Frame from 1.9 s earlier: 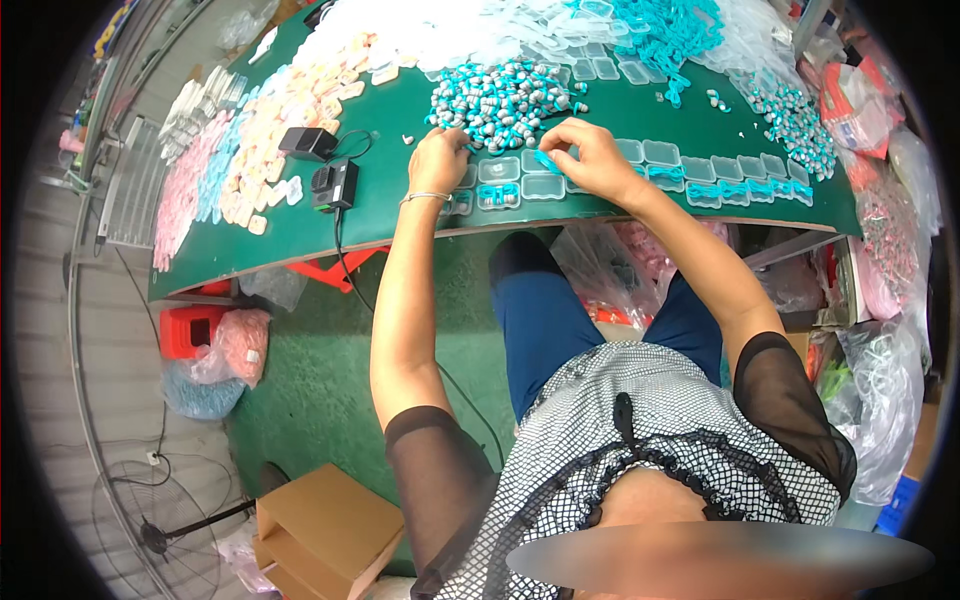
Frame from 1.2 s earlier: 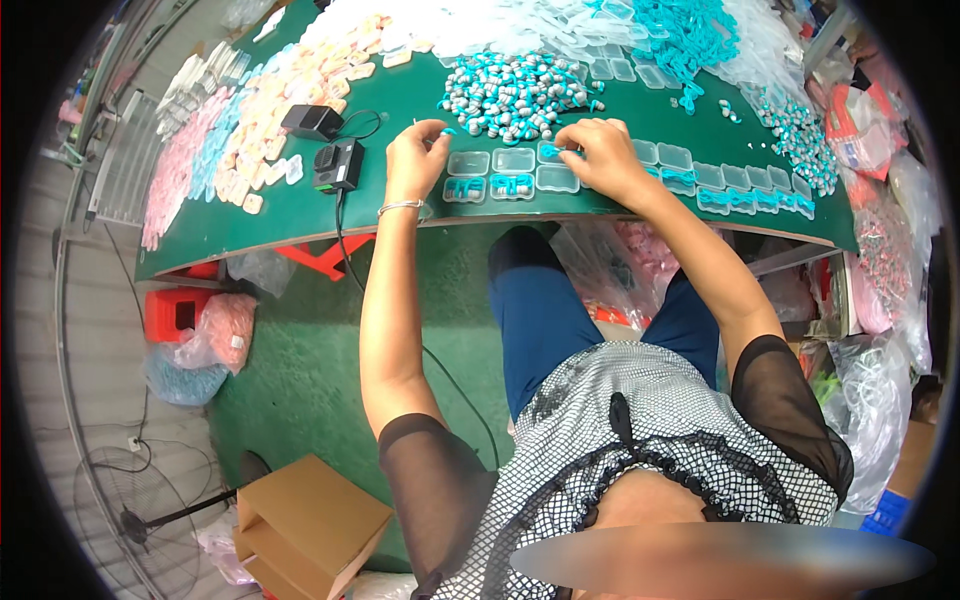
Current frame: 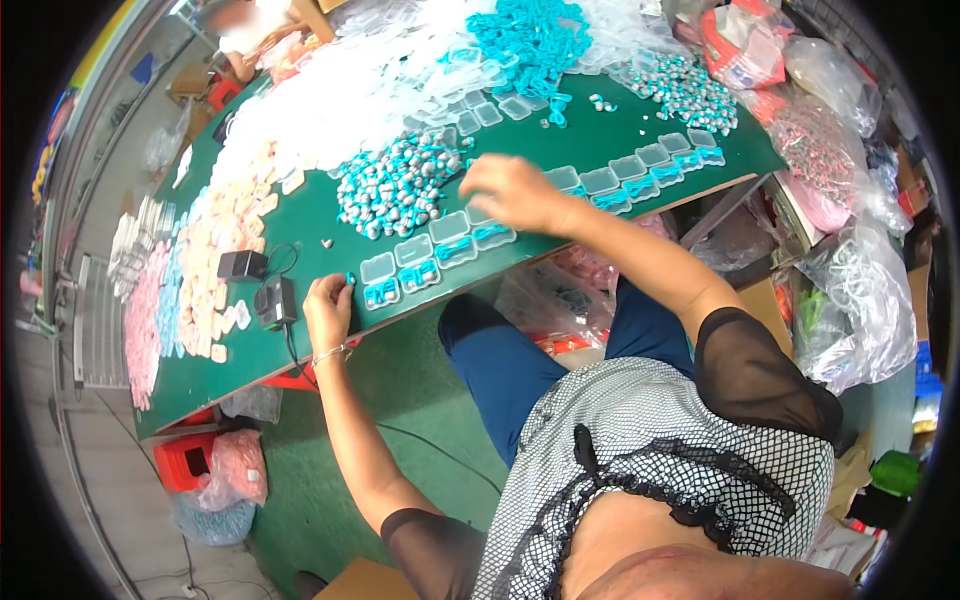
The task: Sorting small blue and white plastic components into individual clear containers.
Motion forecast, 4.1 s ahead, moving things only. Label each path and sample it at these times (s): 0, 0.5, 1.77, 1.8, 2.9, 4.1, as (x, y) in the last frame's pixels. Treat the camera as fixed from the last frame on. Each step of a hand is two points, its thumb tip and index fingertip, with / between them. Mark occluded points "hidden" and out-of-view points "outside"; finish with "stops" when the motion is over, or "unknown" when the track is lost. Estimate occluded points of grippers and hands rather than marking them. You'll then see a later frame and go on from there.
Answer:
left hand: (348, 288)/(343, 282) (345, 288)/(339, 284) (446, 258)/(445, 251) (446, 258)/(445, 252) (418, 217)/(417, 214) (484, 239)/(483, 235)
right hand: (478, 201)/(469, 193) (603, 108)/(602, 101) (472, 247)/(470, 242) (471, 247)/(470, 242) (613, 96)/(604, 94) (511, 232)/(509, 229)

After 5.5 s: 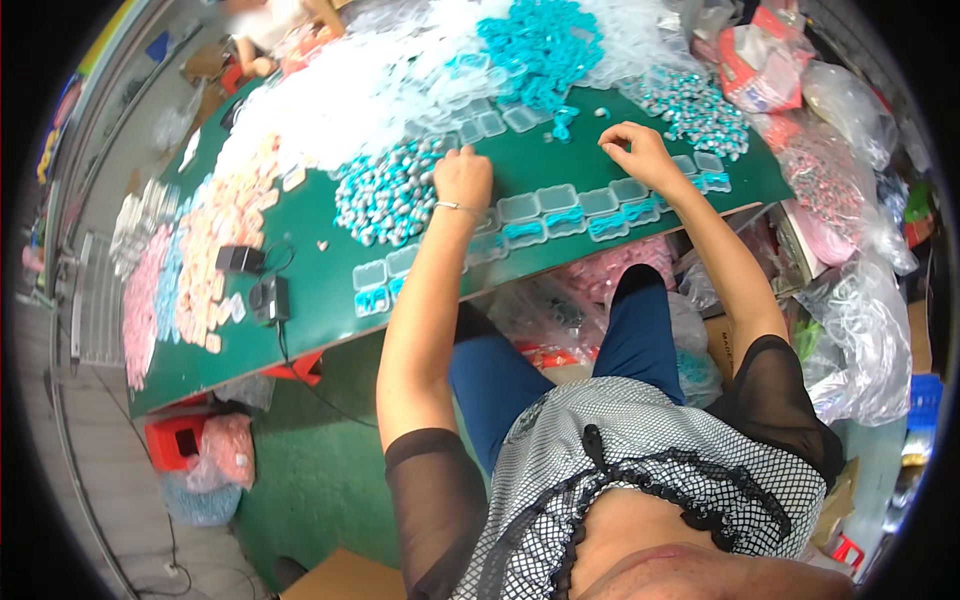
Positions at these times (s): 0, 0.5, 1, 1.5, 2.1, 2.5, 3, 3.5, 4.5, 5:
blue and white earplug: (600, 111) (595, 112) (563, 173) hidden hidden hidden hidden hidden hidden hidden
blue and white earplug: hidden hidden hidden hidden hidden (456, 206) (520, 174) (526, 193) hidden hidden
left hand: (472, 173)/(472, 172) (481, 186)/(477, 175) (488, 232)/(487, 224) (518, 241)/(518, 237) (470, 210)/(469, 204) (464, 206)/(463, 201) (517, 181)/(514, 166) (522, 203)/(517, 184) (557, 225)/(558, 224) (556, 224)/(555, 219)
right hand: (606, 148)/(603, 142) (593, 112)/(604, 106) (574, 172)/(569, 164) (545, 230)/(545, 227) (498, 162)/(487, 155) (477, 156)/(474, 149) (537, 157)/(532, 158) (676, 130)/(672, 128) (583, 222)/(582, 216) (583, 223)/(580, 217)

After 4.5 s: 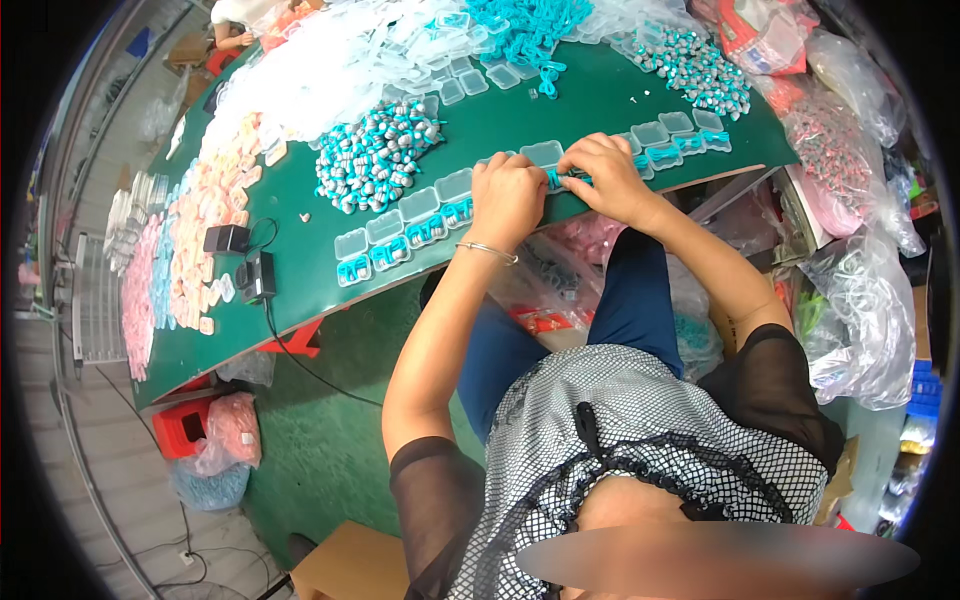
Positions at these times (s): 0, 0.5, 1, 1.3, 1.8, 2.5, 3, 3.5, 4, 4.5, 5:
blue and white earplug: hidden hidden hidden hidden hidden (622, 102) (601, 156) (603, 182) (604, 183) stops
blue and white earplug: hidden hidden hidden hidden hidden (449, 116) (540, 144) hidden hidden hidden (590, 191)
left hand: (541, 186)/(541, 185) (540, 185)/(539, 179) (425, 139)/(427, 138) (413, 143)/(413, 142) (428, 134)/(428, 133) (446, 112)/(445, 108) (537, 152)/(533, 146) (594, 195)/(591, 188) (592, 196)/(588, 191) (594, 198)/(591, 191) (512, 180)/(505, 175)
right hand: (568, 182)/(567, 175) (568, 182)/(564, 177) (595, 171)/(590, 163) (627, 136)/(624, 131) (682, 87)/(679, 86) (628, 105)/(625, 96) (607, 162)/(609, 152) (617, 190)/(616, 183) (619, 189)/(618, 182) (624, 178)/(622, 170) (657, 74)/(659, 70)

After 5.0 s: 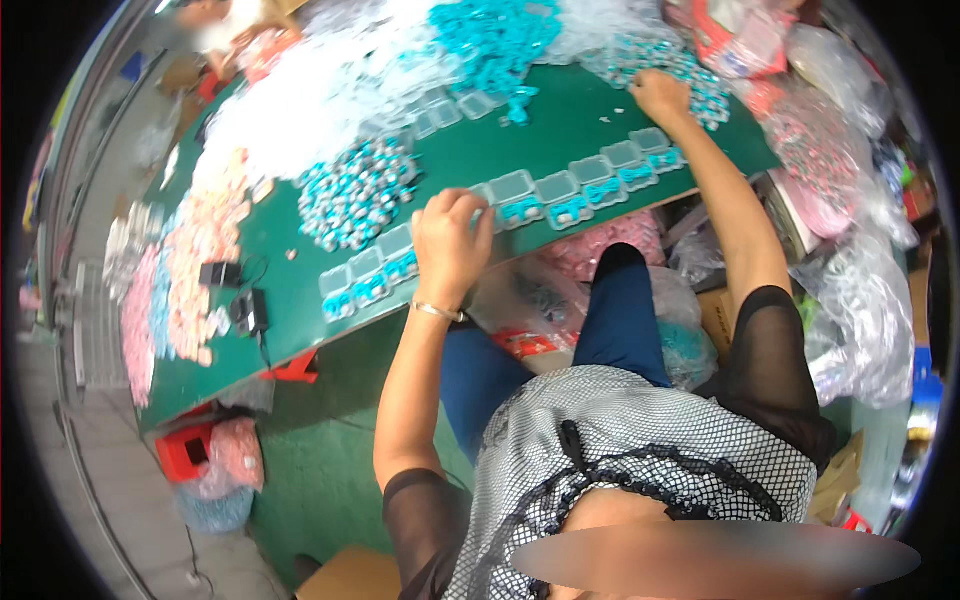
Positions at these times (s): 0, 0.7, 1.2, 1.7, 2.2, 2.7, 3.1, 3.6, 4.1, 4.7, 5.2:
blue and white earplug: hidden (620, 100) (618, 156) (617, 185) (615, 184) (615, 183) hidden hidden hidden hidden hidden
left hand: (488, 210)/(481, 206) (396, 175)/(395, 172) (444, 159)/(441, 151) (589, 185)/(589, 173) (602, 197)/(607, 190) (602, 199)/(608, 194) (600, 202)/(603, 197) (602, 204)/(604, 198) (602, 209)/(598, 200) (415, 191)/(411, 182) (411, 189)/(406, 188)
right hand: (638, 87)/(640, 83) (622, 104)/(619, 95) (627, 164)/(624, 151) (627, 195)/(628, 188) (626, 195)/(627, 188) (628, 195)/(627, 188) (628, 194)/(626, 187) (629, 194)/(628, 186) (657, 116)/(655, 111) (659, 96)/(653, 89) (638, 123)/(634, 115)

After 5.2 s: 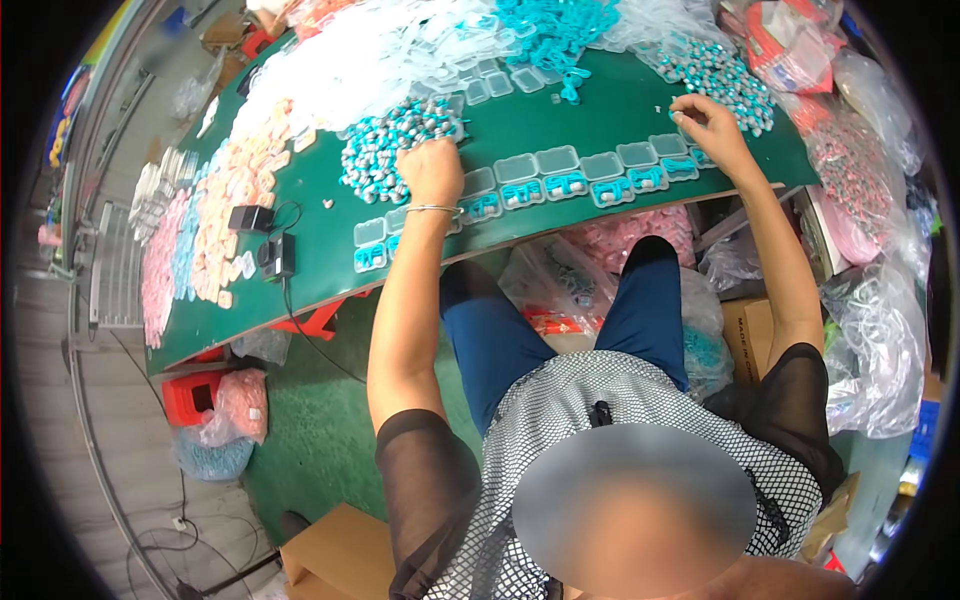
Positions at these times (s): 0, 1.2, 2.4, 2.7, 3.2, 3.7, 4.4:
clear hinged plastic case: hidden hidden (449, 107) (447, 112) (444, 118) (461, 121) (491, 122)
left hand: (448, 157)/(444, 156) (665, 164)/(672, 162) (474, 153)/(469, 148) (433, 178)/(430, 176) (450, 159)/(436, 146) (456, 157)/(441, 141) (466, 152)/(465, 137)
right hand: (676, 116)/(674, 108) (687, 172)/(689, 165) (551, 137)/(541, 126) (458, 128)/(452, 124) (448, 110)/(443, 111) (465, 102)/(458, 104) (497, 102)/(498, 102)

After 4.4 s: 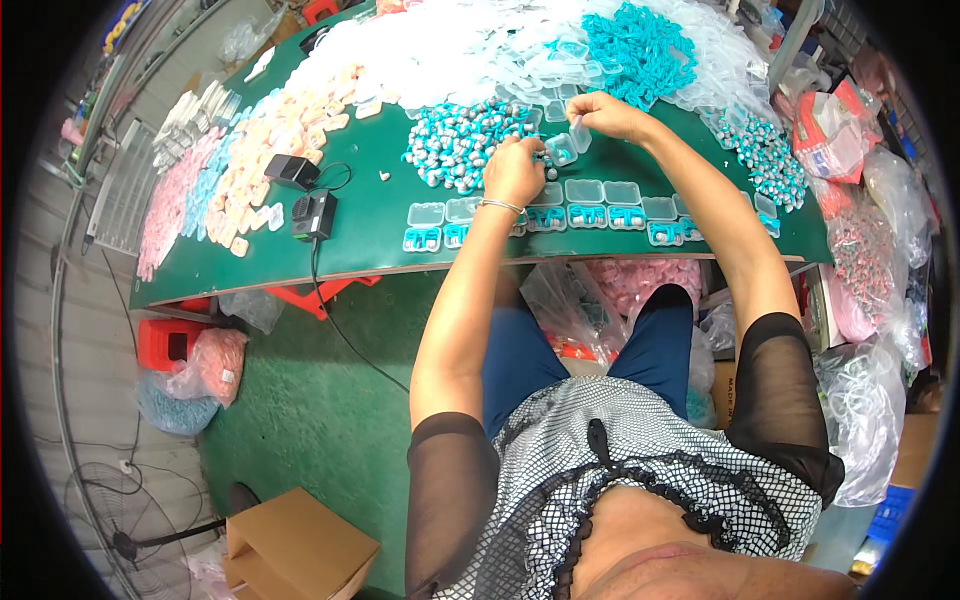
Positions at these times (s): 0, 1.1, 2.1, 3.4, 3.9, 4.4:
clear hinged plastic case: (569, 142) (616, 133) (665, 138) stops
blue and white earplug: (540, 154) (576, 135) (635, 168) (720, 211) hidden hidden
left hand: (538, 164)/(540, 149) (573, 139)/(573, 135) (636, 169)/(631, 164) (732, 219)/(730, 212) (730, 219)/(731, 216) (729, 222)/(726, 220)
right hand: (579, 126)/(579, 126) (642, 128)/(630, 123) (680, 151)/(670, 141) (765, 226)/(769, 217) (748, 230)/(751, 221) (749, 238)/(749, 231)

